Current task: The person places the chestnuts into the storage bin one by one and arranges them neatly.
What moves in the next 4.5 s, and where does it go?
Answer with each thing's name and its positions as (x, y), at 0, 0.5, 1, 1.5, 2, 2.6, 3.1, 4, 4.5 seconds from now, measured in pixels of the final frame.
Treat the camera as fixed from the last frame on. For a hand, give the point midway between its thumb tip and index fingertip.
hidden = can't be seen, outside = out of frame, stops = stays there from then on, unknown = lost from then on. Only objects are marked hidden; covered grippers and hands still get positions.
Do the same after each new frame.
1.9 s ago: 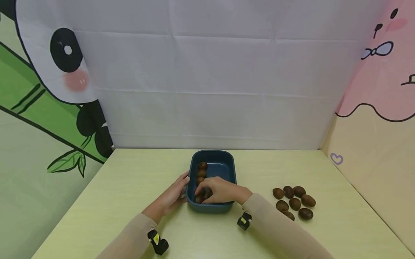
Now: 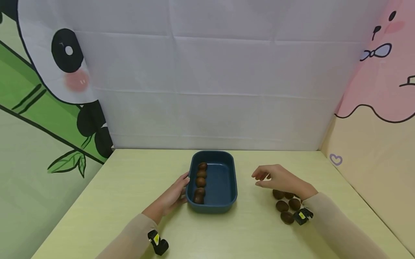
brown chestnut: (278, 194) (278, 194) (278, 193) (273, 188) (261, 179) (233, 168) (213, 159) (212, 165) (212, 166)
right hand: (248, 181) (267, 189) (267, 194) (263, 188) (251, 181) (224, 170) (205, 161) (204, 166) (208, 167)

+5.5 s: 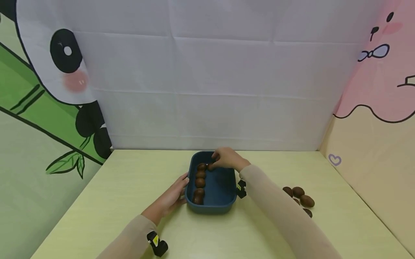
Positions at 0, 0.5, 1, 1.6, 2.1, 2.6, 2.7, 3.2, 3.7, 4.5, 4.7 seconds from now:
brown chestnut: (281, 206) (281, 206) (281, 206) (281, 206) (280, 204) (277, 199) (274, 196) (250, 179) (222, 165) (210, 167) (210, 170)
right hand: (206, 162) (224, 166) (248, 183) (268, 202) (269, 204) (266, 199) (263, 196) (241, 181) (214, 165) (200, 165) (201, 168)

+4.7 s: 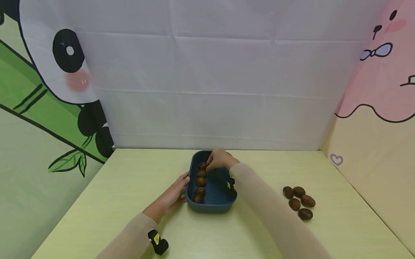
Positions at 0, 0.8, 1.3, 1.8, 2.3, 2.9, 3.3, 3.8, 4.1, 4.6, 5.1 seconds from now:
brown chestnut: (287, 217) (287, 217) (287, 217) (287, 217) (287, 217) (287, 217) (287, 217) (286, 216) (286, 215) (276, 205) (259, 191)
right hand: (202, 168) (205, 173) (204, 169) (209, 162) (223, 165) (251, 185) (270, 202) (277, 216) (277, 217) (266, 207) (249, 191)

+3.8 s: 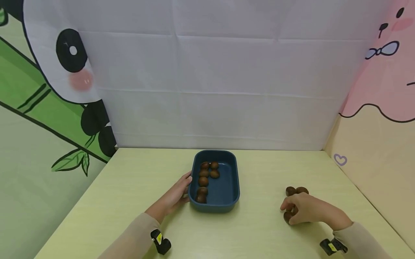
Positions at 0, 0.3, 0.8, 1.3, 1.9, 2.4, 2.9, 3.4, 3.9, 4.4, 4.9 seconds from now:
brown chestnut: (289, 217) (289, 216) (279, 206) (262, 192) (235, 180) (217, 180) (215, 180) stops
right hand: (280, 217) (280, 218) (269, 207) (252, 192) (225, 181) (209, 180) (206, 180) (206, 180) (205, 179) (212, 175) (232, 176)

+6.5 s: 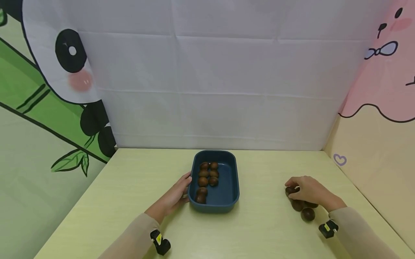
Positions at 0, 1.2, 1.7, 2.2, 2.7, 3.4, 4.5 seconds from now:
dark brown chestnut: (290, 191) (262, 176) (239, 177) (221, 185) (214, 188) stops
right hand: (280, 192) (252, 178) (229, 179) (211, 186) (204, 190) (204, 190) (218, 184)

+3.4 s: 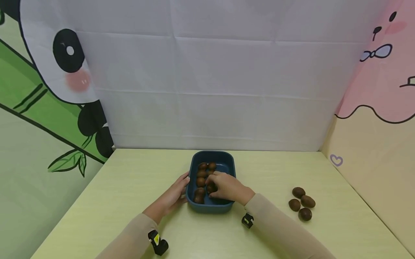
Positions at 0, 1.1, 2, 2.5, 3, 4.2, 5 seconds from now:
brown chestnut: (294, 205) (294, 205) (294, 205) (294, 205) (294, 205) (279, 191) (238, 186)
right hand: (203, 190) (216, 184) (268, 191) (283, 200) (283, 205) (267, 192) (229, 188)

